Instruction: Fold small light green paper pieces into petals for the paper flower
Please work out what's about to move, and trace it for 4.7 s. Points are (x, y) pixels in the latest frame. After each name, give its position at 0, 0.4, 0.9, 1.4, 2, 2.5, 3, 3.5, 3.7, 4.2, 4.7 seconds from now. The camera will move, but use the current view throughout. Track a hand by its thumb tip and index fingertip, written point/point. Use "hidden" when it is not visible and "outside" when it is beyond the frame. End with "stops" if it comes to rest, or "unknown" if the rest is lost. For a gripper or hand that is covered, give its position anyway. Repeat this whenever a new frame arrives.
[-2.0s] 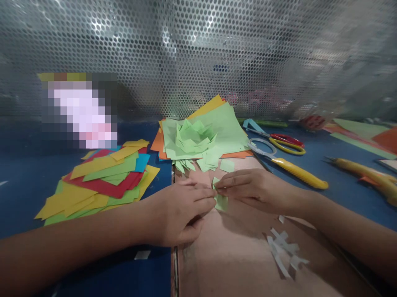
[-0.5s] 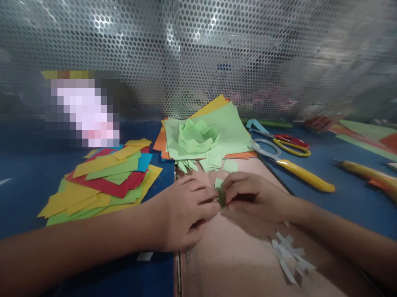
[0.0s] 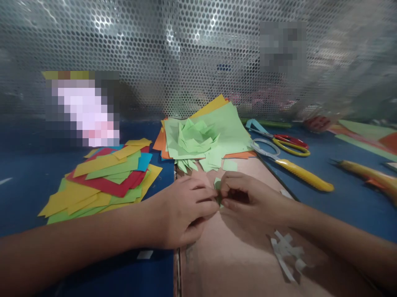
right hand: (228, 200)/(228, 204) (228, 200)/(229, 204) (228, 200)/(228, 204) (230, 198)/(226, 202) (229, 199)/(224, 203) (225, 196)/(225, 201) (223, 194)/(224, 197) (222, 193)/(224, 198) (223, 193)/(224, 197) stops

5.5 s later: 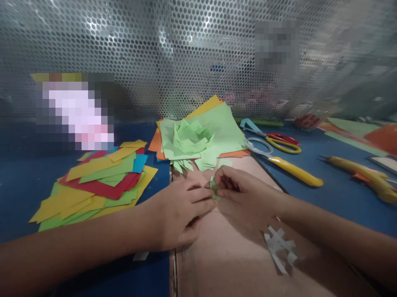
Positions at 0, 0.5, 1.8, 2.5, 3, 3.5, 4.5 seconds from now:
left hand: (201, 219)/(219, 208) (201, 218)/(219, 208) (206, 230)/(221, 215) (208, 233)/(220, 211) (210, 233)/(222, 211) (211, 233)/(223, 210) (209, 233)/(216, 216)
right hand: (220, 191)/(220, 188) (227, 190)/(221, 184) (221, 178)/(215, 180) (217, 184)/(214, 183) (216, 182)/(213, 186) (215, 185)/(211, 187) (216, 188)/(211, 189)

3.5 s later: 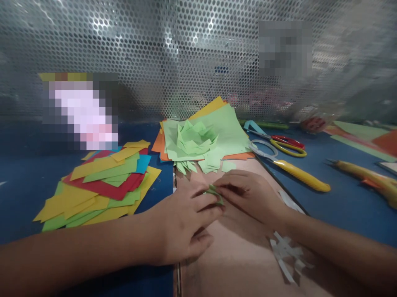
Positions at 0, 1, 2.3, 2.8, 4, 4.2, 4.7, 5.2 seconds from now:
left hand: (215, 238)/(227, 214) (213, 237)/(220, 220) (212, 241)/(228, 215) (211, 239)/(230, 215) (200, 204)/(217, 193) (201, 204)/(214, 196) (205, 210)/(216, 200) (205, 208)/(219, 201)
right hand: (219, 188)/(214, 190) (220, 191)/(215, 192) (226, 190)/(217, 194) (223, 188)/(209, 192) (223, 200)/(211, 186) (226, 188)/(209, 186) (229, 187)/(211, 186) (225, 197)/(219, 194)

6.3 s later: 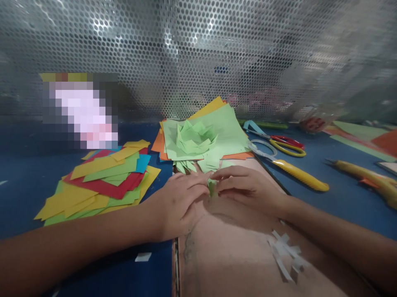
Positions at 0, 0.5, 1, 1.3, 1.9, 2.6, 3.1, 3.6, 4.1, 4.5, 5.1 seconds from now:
left hand: (197, 202)/(213, 197) (200, 203)/(214, 200) (201, 204)/(214, 202) (201, 206)/(216, 201) (198, 205)/(213, 205) (191, 196)/(214, 200) (191, 195)/(212, 198) (187, 199)/(210, 197) (187, 197)/(207, 199) (188, 199)/(207, 201) (193, 204)/(213, 201)
right hand: (223, 191)/(216, 194) (219, 193)/(219, 198) (218, 190)/(219, 194) (217, 190)/(219, 194) (215, 197)/(217, 199) (214, 203)/(211, 203) (215, 198)/(212, 202) (226, 197)/(216, 203) (231, 198)/(214, 205) (233, 201)/(219, 211) (230, 193)/(213, 200)

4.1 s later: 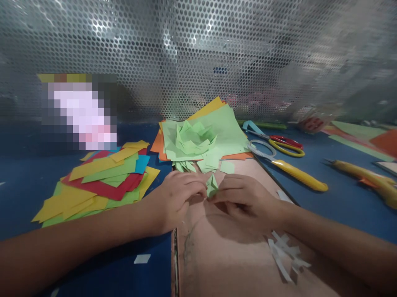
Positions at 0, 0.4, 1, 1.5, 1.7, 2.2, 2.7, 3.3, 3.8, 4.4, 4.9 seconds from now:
left hand: (187, 198)/(207, 200) (188, 200)/(207, 202) (192, 205)/(212, 201) (195, 207)/(214, 202) (194, 207)/(214, 203) (196, 205)/(213, 203) (192, 211)/(213, 202) (195, 213)/(212, 202) (194, 209)/(214, 202) (197, 209)/(215, 200) (200, 211)/(214, 201)
right hand: (230, 199)/(214, 206) (232, 202)/(218, 212) (229, 194)/(213, 201) (229, 196)/(215, 201) (228, 197)/(213, 200) (225, 200)/(217, 203) (227, 200)/(217, 205) (231, 193)/(223, 203) (225, 195)/(216, 196) (218, 187)/(216, 192) (214, 187)/(216, 192)

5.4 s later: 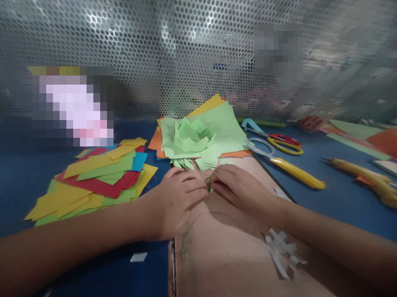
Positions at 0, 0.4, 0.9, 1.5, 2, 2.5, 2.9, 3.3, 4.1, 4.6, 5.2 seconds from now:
right hand: (213, 184)/(214, 189) (221, 189)/(217, 193) (218, 186)/(217, 191) (215, 186)/(216, 189) (218, 186)/(216, 189) (219, 188)/(217, 190) (220, 188)/(217, 190) (219, 188)/(218, 189) (220, 183)/(207, 179) (220, 186)/(211, 187) (218, 189)/(209, 187)

